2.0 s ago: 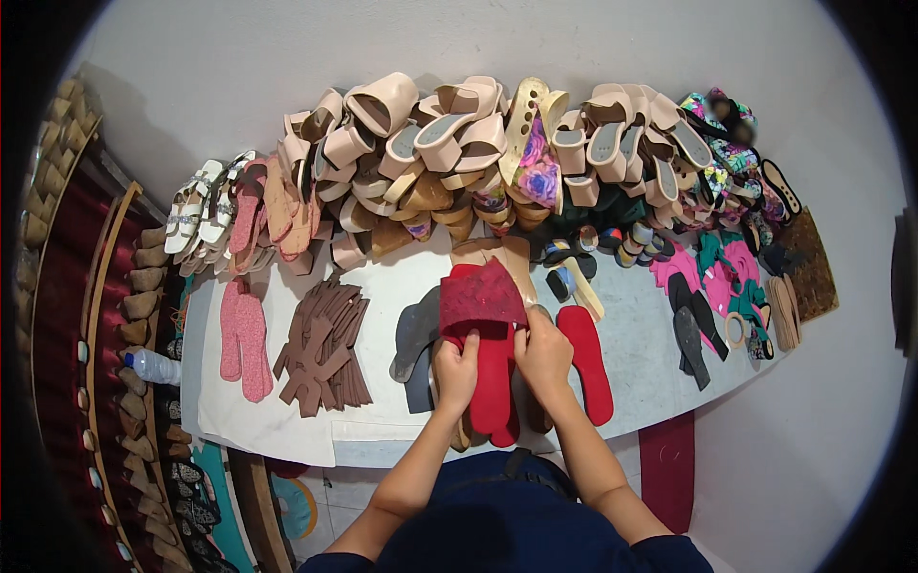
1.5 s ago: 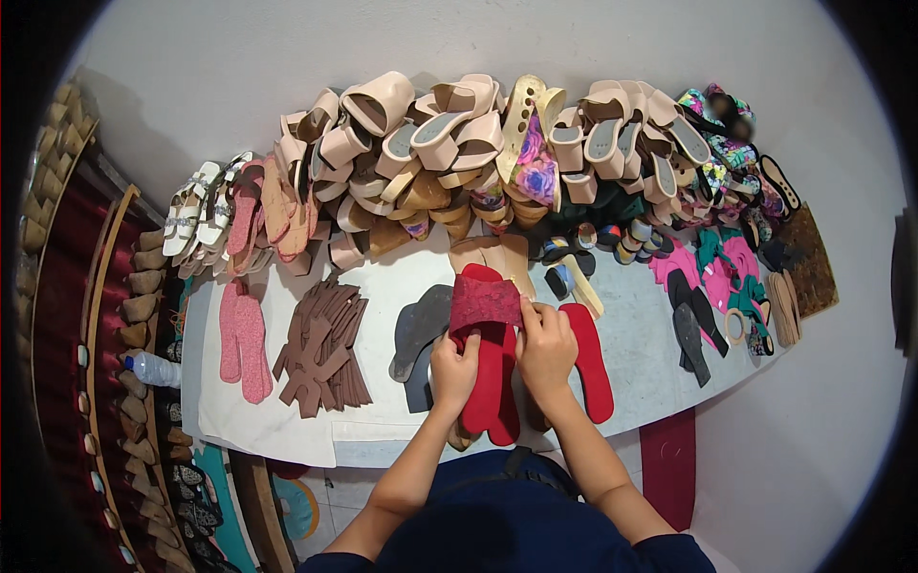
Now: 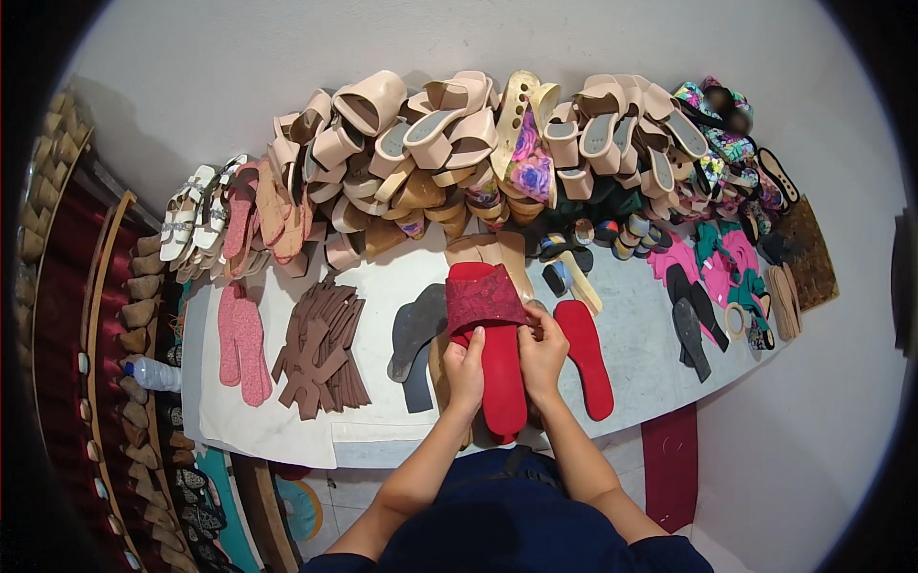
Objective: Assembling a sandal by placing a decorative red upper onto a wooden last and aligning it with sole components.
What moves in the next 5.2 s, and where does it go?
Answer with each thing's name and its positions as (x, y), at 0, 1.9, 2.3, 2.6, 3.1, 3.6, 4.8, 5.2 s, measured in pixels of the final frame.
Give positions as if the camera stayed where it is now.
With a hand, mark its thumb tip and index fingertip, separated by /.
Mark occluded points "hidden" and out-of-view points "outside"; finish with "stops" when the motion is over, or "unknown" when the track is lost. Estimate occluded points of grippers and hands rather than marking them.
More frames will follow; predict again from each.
left hand: (478, 328)/(481, 326) (495, 336)/(492, 358) (500, 340)/(500, 357) (500, 339)/(503, 347) (486, 333)/(492, 341) (492, 335)/(495, 321) (493, 351)/(492, 326) (480, 348)/(491, 338)
right hand: (526, 325)/(527, 309) (515, 324)/(516, 300) (519, 323)/(526, 296) (521, 324)/(529, 294) (518, 333)/(505, 337) (515, 336)/(506, 330) (476, 401)/(495, 339) (547, 338)/(543, 324)

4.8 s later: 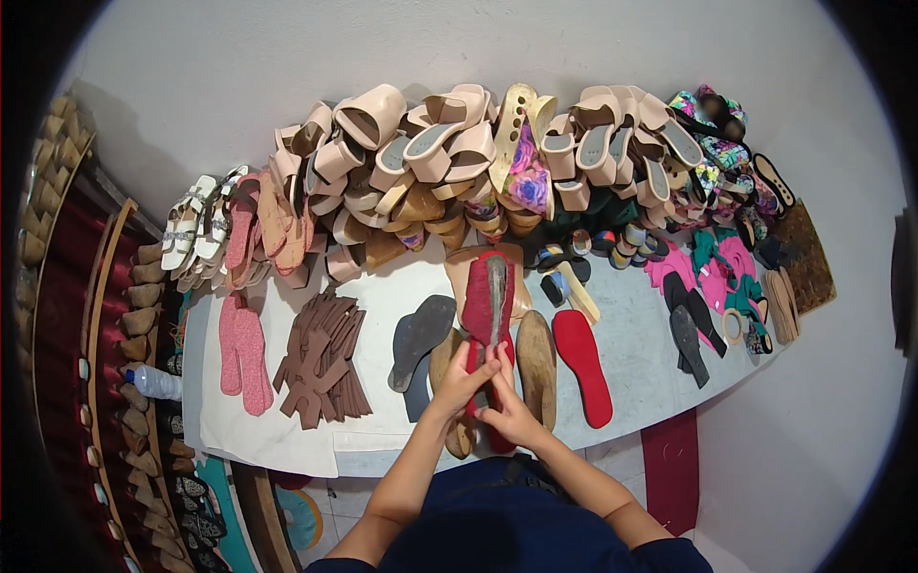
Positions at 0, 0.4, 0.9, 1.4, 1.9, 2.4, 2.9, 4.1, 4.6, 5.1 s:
red sandal with patterned upper: (488, 327) (490, 343) (497, 365) (543, 365) (610, 358) (625, 345) (617, 334) hidden (608, 325) (608, 328)
dusty dark grey outsole: (688, 344) (688, 344) (688, 344) (688, 344) (688, 344) (681, 331) (672, 355) stops
dark grey flat outsole: (673, 289) (673, 289) (673, 289) (673, 289) (673, 289) (673, 289) (673, 289) (707, 300) (718, 295) (743, 287)
left hand: (493, 361)/(491, 336) (480, 358)/(490, 348) (496, 378)/(510, 378) (537, 372)/(548, 376) (597, 354)/(614, 364) (595, 339)/(628, 343) (590, 328)/(624, 330) unknown
right hand: (476, 410)/(495, 349) (546, 348)/(541, 334) (526, 302)/(541, 280) (577, 281)/(566, 278) (638, 317)/(644, 303) (658, 351)/(677, 322) (658, 343)/(679, 324) (654, 352)/(672, 334) (655, 353)/(657, 332) (664, 353)/(683, 335)

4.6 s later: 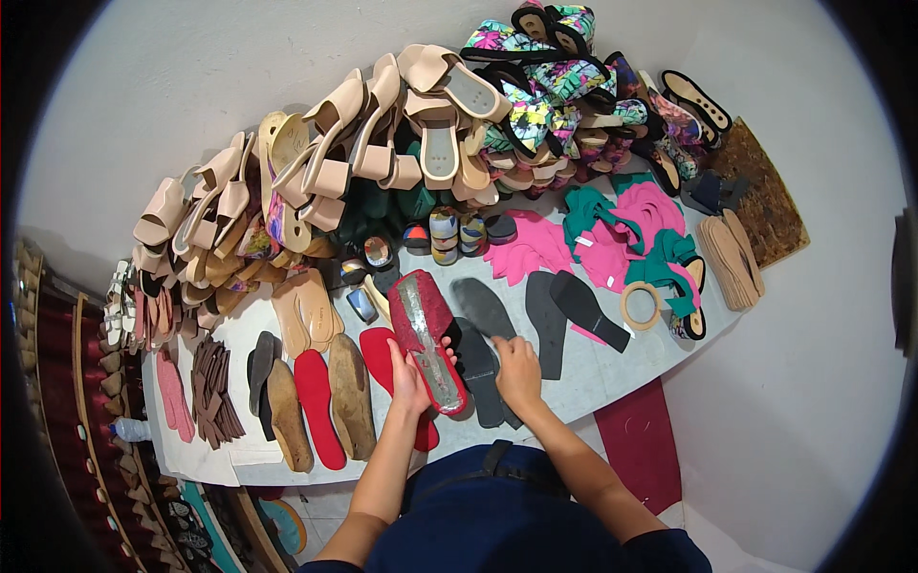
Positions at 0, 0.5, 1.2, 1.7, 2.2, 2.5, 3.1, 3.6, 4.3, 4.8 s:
red sandal with patterned upper: (426, 338) (429, 341) (431, 344) (443, 342) (434, 347) (433, 349) (435, 348) (441, 350) (464, 337) (467, 336)
black rubber outsole: (545, 318) (546, 316) (499, 330) (487, 310) (451, 329) (448, 334) (448, 332) (457, 334) (481, 340) (483, 338)
dark grey flat outsole: (486, 317) (513, 363) stops
left hand: (388, 339)/(437, 332) (389, 341)/(438, 334) (391, 344)/(440, 336) (403, 343)/(453, 336) (414, 344)/(456, 333) (412, 343)/(461, 334) (422, 344)/(458, 335) (462, 353)/(469, 342) (485, 362)/(485, 353) (487, 362)/(488, 354)
right hand: (509, 360)/(506, 336) (534, 353)/(559, 330) (510, 372)/(511, 340) (486, 368)/(503, 336) (462, 387)/(472, 354) (479, 371)/(475, 347) (476, 365)/(470, 344) (485, 328)/(484, 313) (476, 247)/(481, 276) (483, 239)/(489, 273)

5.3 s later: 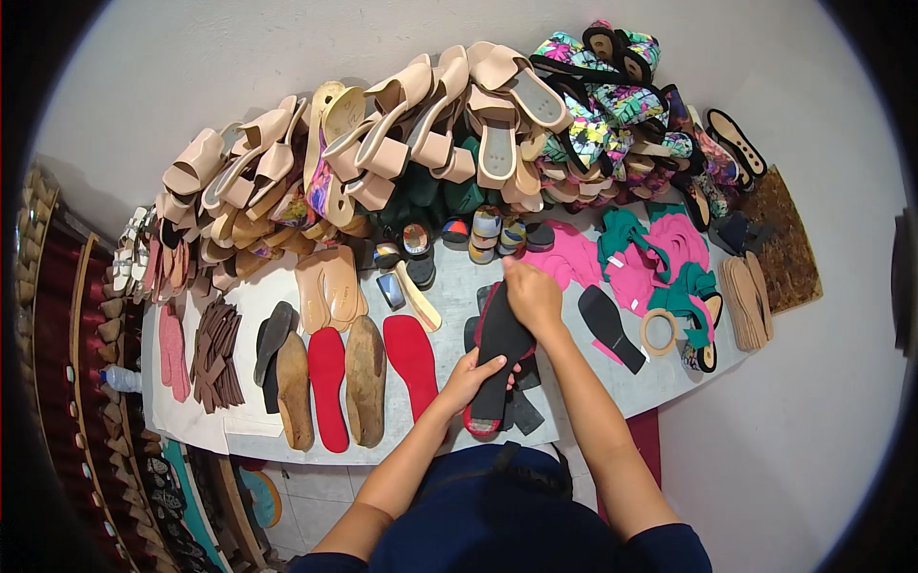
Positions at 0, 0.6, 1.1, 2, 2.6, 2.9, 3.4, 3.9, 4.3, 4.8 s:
red sandal with patterned upper: (488, 344) (485, 343) (479, 349) (483, 362) (478, 355) (457, 361) (425, 357) (413, 344) stops
black rubber outsole: (501, 344) (501, 347) (493, 351) (499, 359) (493, 351) (469, 353) (430, 336) (409, 323) stops
multicolored block heel: (455, 231) (455, 231) (455, 231) (455, 231) (455, 231) (455, 231) (450, 230) (451, 249) stops
left hand: (505, 359)/(510, 356) (502, 364)/(502, 360) (495, 370)/(496, 367) (483, 413)/(500, 363) (500, 388)/(501, 381) (477, 396)/(477, 392) (439, 369)/(442, 374) (417, 353)/(422, 357) (423, 356)/(426, 360) (419, 350)/(426, 365)
right hand: (511, 257)/(513, 282) (510, 266)/(513, 287) (503, 263)/(506, 294) (490, 261)/(508, 290) (488, 257)/(501, 285) (465, 262)/(473, 292) (442, 249)/(446, 239) (453, 281)/(442, 261) (467, 283)/(456, 257) (458, 276)/(459, 255)

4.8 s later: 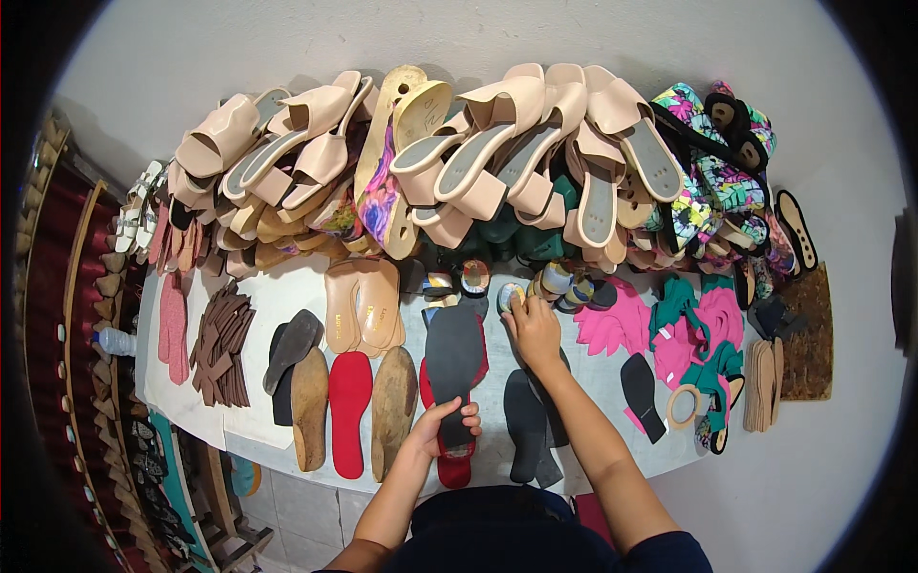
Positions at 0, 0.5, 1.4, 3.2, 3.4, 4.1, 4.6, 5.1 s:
red sandal with patterned upper: (455, 387) (447, 384) (452, 387) (439, 397) (443, 400) (497, 385) (503, 379) (501, 377)
black rubber outsole: (453, 367) (445, 363) (450, 365) (427, 378) (435, 381) (515, 378) hidden hidden
dark grey flat outsole: (556, 387) (556, 387) (556, 387) (573, 419) (577, 430) stops
black flat outsole: (525, 417) (525, 417) (525, 417) (556, 436) (556, 438) (557, 448) stops
multicolored block heel: (511, 298) (507, 300) (502, 304) (489, 418) (488, 418) (500, 446) stops
left hand: (457, 396)/(461, 411) (447, 395)/(454, 407) (452, 396)/(458, 404) (423, 394)/(444, 416) (429, 396)/(450, 417) (505, 425)/(490, 395) (497, 435)/(483, 397) (486, 434)/(474, 398)
right hand: (508, 318)/(515, 296) (475, 295)/(479, 264) (498, 318)/(506, 287) (532, 411)/(543, 375) (488, 436)/(496, 391) (533, 375)/(518, 360) (541, 338)/(531, 337) (530, 332)/(525, 321)

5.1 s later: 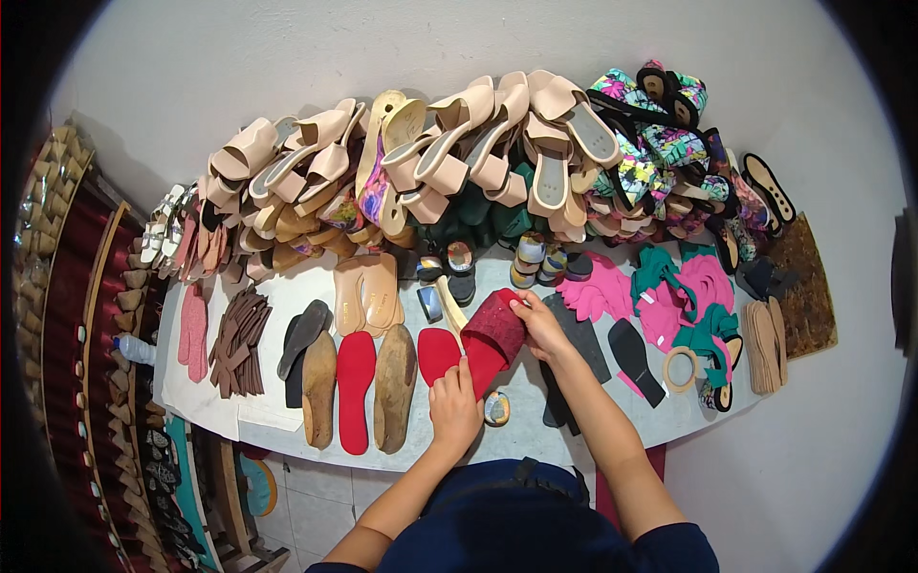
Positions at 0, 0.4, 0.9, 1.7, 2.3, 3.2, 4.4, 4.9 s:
red sandal with patterned upper: (489, 342) (498, 364) (496, 352) stops
left hand: (481, 399)/(464, 360) (493, 401)/(481, 375) (493, 393)/(483, 370) (494, 399)/(481, 378) (472, 354)/(465, 348) (471, 353)/(467, 350) (481, 361)/(471, 367) (493, 378)/(486, 387)
right hand: (512, 300)/(508, 293) (512, 303)/(510, 294) (492, 295)/(487, 289) (493, 301)/(490, 297) (511, 353)/(516, 353) (506, 356)/(514, 348) (508, 359)/(521, 348) (511, 372)/(515, 365)

